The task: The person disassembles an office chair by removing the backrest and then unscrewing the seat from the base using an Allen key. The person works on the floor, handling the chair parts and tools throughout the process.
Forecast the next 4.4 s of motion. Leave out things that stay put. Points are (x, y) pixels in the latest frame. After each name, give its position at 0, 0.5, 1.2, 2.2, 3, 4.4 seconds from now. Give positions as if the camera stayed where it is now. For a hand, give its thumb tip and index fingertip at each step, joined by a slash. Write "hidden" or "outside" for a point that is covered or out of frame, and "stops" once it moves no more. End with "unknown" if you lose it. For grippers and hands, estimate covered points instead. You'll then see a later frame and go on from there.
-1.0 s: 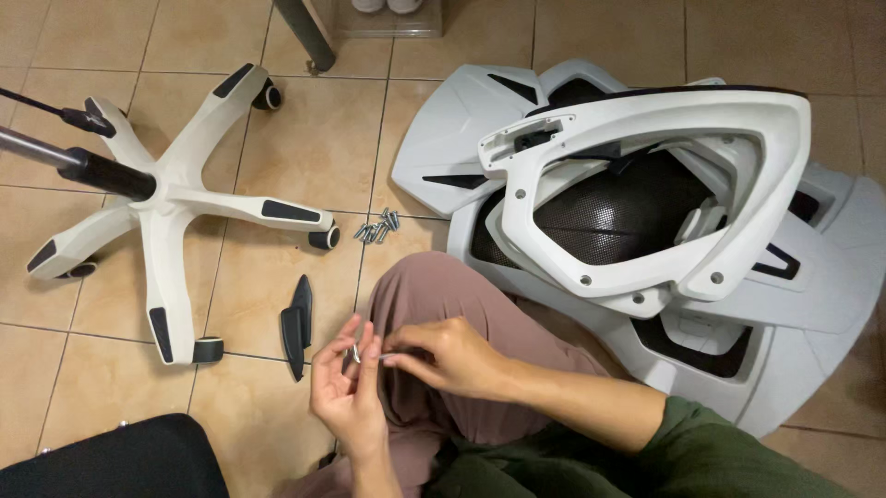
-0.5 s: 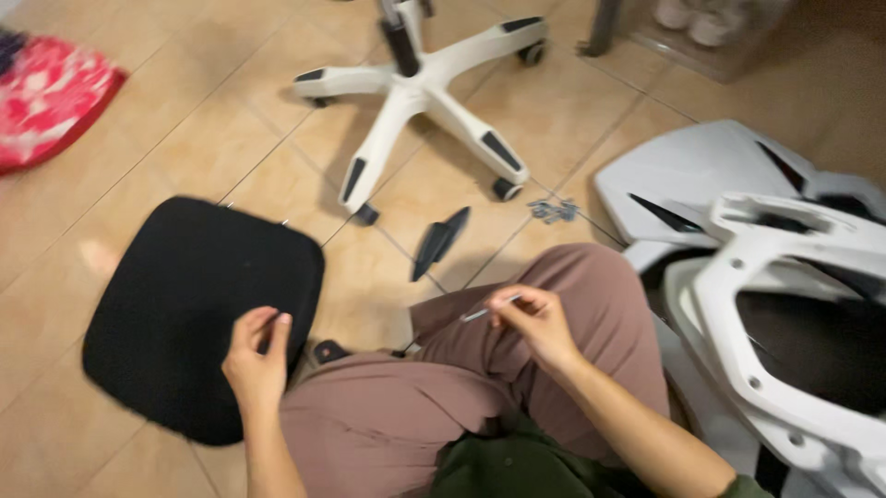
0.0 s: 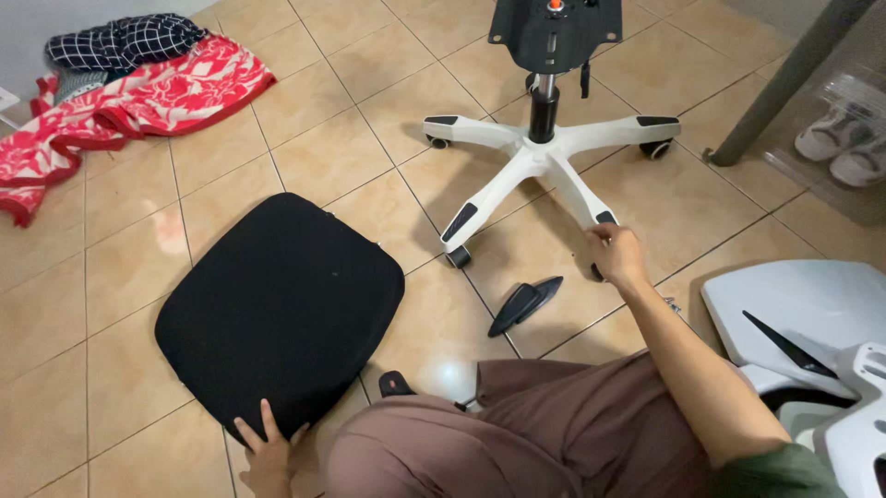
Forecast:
black seat cushion: (280, 315) (263, 278) (264, 257) (284, 257) (236, 198) (279, 259)
left hand: (312, 424)/(261, 401) (278, 394)/(232, 369) (240, 360)/(216, 369) (266, 334)/(212, 354) (237, 270)/(249, 257) (319, 338)/(277, 322)
right hand: (586, 238)/(594, 232) (588, 227)/(599, 197) (384, 245)/(398, 257) (385, 214)/(424, 226) (253, 196)/(263, 144) (417, 288)/(419, 293)

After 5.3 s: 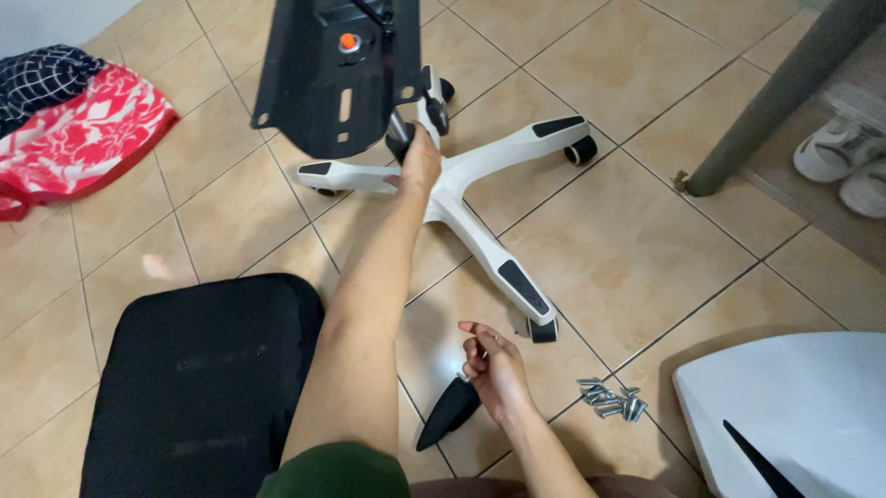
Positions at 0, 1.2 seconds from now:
white five-legged wheeled chair base with black column and plate: (436, 180) (212, 163)
left hand: (387, 174)/(416, 151) (198, 250)/(178, 239)
right hand: (481, 324)/(461, 325) (203, 226)/(217, 217)

